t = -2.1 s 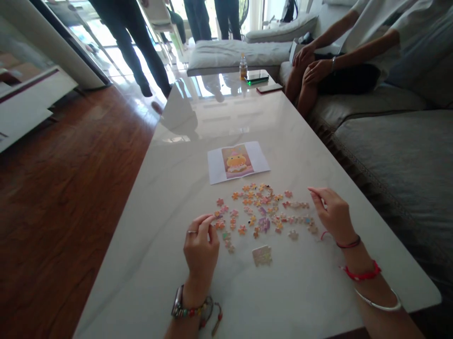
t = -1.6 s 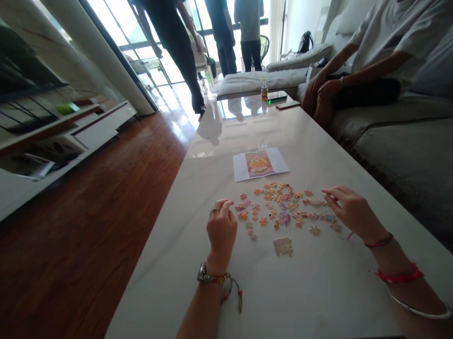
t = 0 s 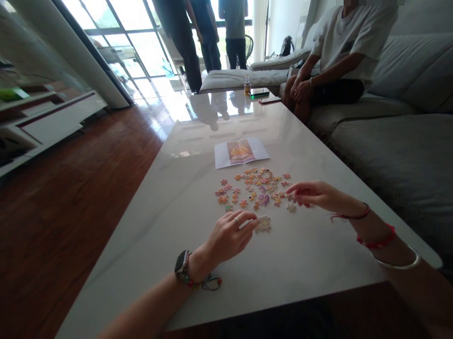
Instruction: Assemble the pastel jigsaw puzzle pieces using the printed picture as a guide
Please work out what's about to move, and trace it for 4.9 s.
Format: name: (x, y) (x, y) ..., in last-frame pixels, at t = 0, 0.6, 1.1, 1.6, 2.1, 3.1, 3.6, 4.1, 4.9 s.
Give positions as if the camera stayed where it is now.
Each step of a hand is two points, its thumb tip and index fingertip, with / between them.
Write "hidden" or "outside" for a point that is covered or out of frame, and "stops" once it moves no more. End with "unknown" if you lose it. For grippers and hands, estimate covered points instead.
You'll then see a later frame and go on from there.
pale green-pink puzzle piece: (286, 195) (270, 216) (271, 216) (271, 212) (270, 216) (267, 216) (267, 218) (287, 213) (312, 183)
left hand: (250, 229)/(259, 225) (260, 241)/(271, 229) (260, 241)/(271, 229) (260, 241)/(270, 230) (260, 242)/(270, 230) (260, 241)/(269, 230) (260, 241)/(269, 230) (260, 242)/(269, 230) (253, 228)/(260, 217)
right hand: (295, 199)/(286, 196) (274, 216)/(271, 216) (275, 216)/(272, 214) (273, 215)/(275, 216) (272, 214)/(278, 222) (270, 215)/(274, 218) (269, 217)/(271, 215) (282, 210)/(286, 213) (309, 177)/(314, 182)

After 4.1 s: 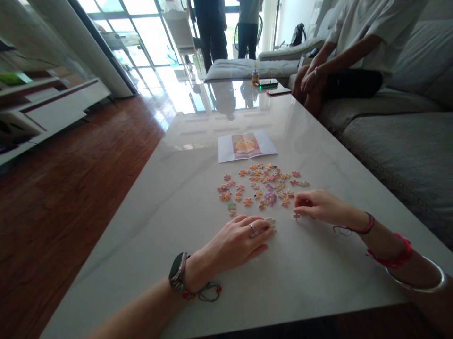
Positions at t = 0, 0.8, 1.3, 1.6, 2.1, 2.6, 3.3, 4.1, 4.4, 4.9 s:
pale green-pink puzzle piece: (296, 216) (326, 183) (317, 185) stops
peach-yellow edge puzzle piece: hidden hidden hidden hidden hidden hidden (272, 184) (284, 169) (275, 175) (266, 184)
left hand: (266, 248)/(275, 234) (258, 231)/(267, 219) (243, 221)/(253, 215) (235, 213)/(240, 203) (219, 203)/(224, 193) (210, 204)/(212, 194) (209, 202)/(211, 195) (222, 201)/(220, 184) (226, 206)/(226, 188) (224, 208)/(220, 189)
right hand: (291, 212)/(295, 216) (323, 177)/(328, 183) (317, 178)/(319, 184) (318, 179)/(318, 183) (296, 189)/(294, 192) (295, 216)/(287, 210) (278, 187)/(276, 181) (288, 175)/(285, 167) (277, 181)/(275, 173) (272, 190)/(266, 186)

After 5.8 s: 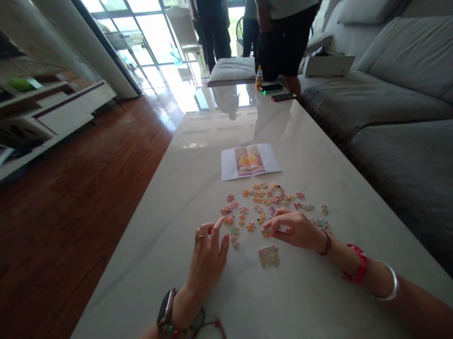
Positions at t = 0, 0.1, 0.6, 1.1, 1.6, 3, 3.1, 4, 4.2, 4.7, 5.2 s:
peach-yellow edge puzzle piece: (265, 227) (265, 228) (279, 245) (276, 246) (277, 245) (279, 248) stops
left hand: (225, 237)/(224, 219) (224, 237)/(222, 219) (267, 276)/(275, 263) (277, 271)/(281, 260) (274, 268)/(281, 256) (240, 218)/(244, 211) (240, 216)/(243, 210) (240, 215)/(244, 211) (241, 216)/(245, 213) (244, 218)/(248, 213) (227, 210)/(230, 204)
right hand: (272, 235)/(274, 236) (272, 234)/(272, 234) (289, 253)/(288, 256) (286, 255)/(283, 257) (286, 259)/(281, 258) (297, 235)/(291, 228) (293, 243)/(291, 232) (266, 205)/(264, 204) (275, 209)/(274, 208) (287, 226)/(282, 226) (313, 209)/(309, 208)

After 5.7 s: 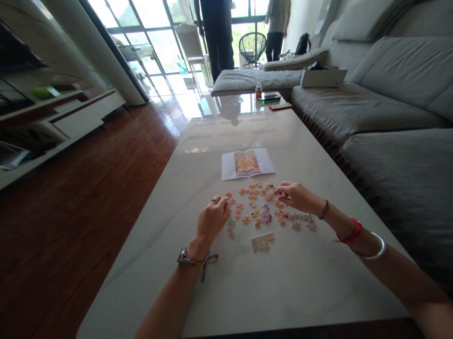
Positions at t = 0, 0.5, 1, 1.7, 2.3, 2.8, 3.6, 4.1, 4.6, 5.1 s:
left hand: (227, 205)/(229, 201) (230, 206)/(234, 203) (229, 207)/(233, 202) (227, 204)/(230, 201) (223, 204)/(226, 199) (222, 204)/(224, 200) (234, 170)/(238, 167) (235, 171)/(240, 166) (236, 173)/(240, 169) (236, 175)/(240, 172)
right hand: (279, 199)/(275, 198) (278, 198)/(276, 196) (274, 188)/(270, 186) (260, 182)/(257, 181) (256, 186)/(253, 186) (253, 191)/(252, 192) (268, 166)/(266, 167) (267, 167)/(265, 168) (266, 169)/(264, 170) (266, 174)/(264, 176)

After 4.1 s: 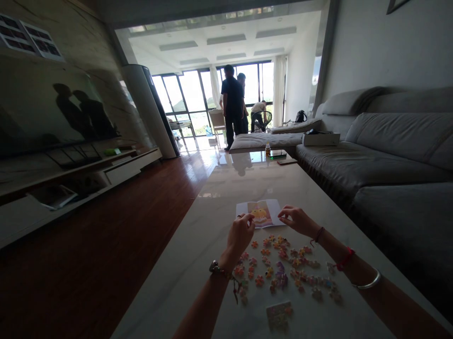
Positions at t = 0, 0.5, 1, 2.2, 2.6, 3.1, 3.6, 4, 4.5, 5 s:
pale gray-green puzzle piece: (316, 294) (316, 294) (316, 294) (316, 294) (316, 294) (316, 294) (316, 294) (323, 289) (303, 300) (298, 299)
left hand: (252, 222)/(256, 217) (252, 224)/(256, 220) (252, 226)/(256, 223) (254, 231)/(258, 228) (254, 232)/(257, 230) (254, 243)/(257, 240) (271, 288)/(276, 285) (272, 275)/(276, 273) (285, 310)/(292, 306) (289, 317)/(298, 317)
right hand: (280, 219)/(279, 220) (280, 221)/(278, 222) (280, 226)/(278, 227) (284, 235)/(283, 237) (284, 235)/(282, 237) (287, 242)/(286, 243) (314, 275)/(310, 275) (324, 302)/(319, 297) (305, 299)/(305, 301) (300, 298)/(296, 297)

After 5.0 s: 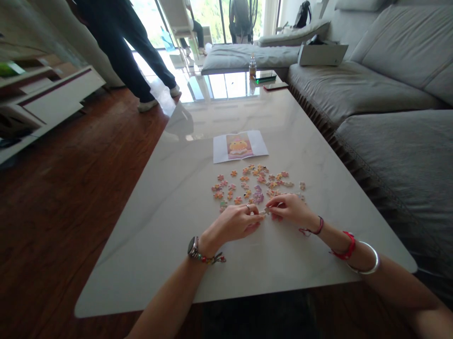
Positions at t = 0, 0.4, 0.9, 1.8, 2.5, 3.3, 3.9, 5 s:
pale gray-green puzzle piece: (268, 211) (266, 212) (292, 194) hidden hidden hidden hidden hidden
blue-green puzzle piece: hidden hidden hidden (296, 193) (268, 212) (265, 215) (265, 211) (269, 218)
left hand: (258, 223)/(265, 222) (258, 224)/(266, 220) (257, 222)/(265, 219) (257, 221)/(264, 218) (258, 223)/(264, 220) (258, 222)/(264, 220) (265, 216)/(263, 213) (259, 218)/(263, 215)
right hand: (269, 210)/(266, 210) (268, 212)/(268, 212) (293, 195)/(293, 197) (299, 197)/(296, 193) (271, 213)/(273, 211) (269, 214)/(270, 215) (269, 216)/(266, 213) (272, 219)/(263, 212)

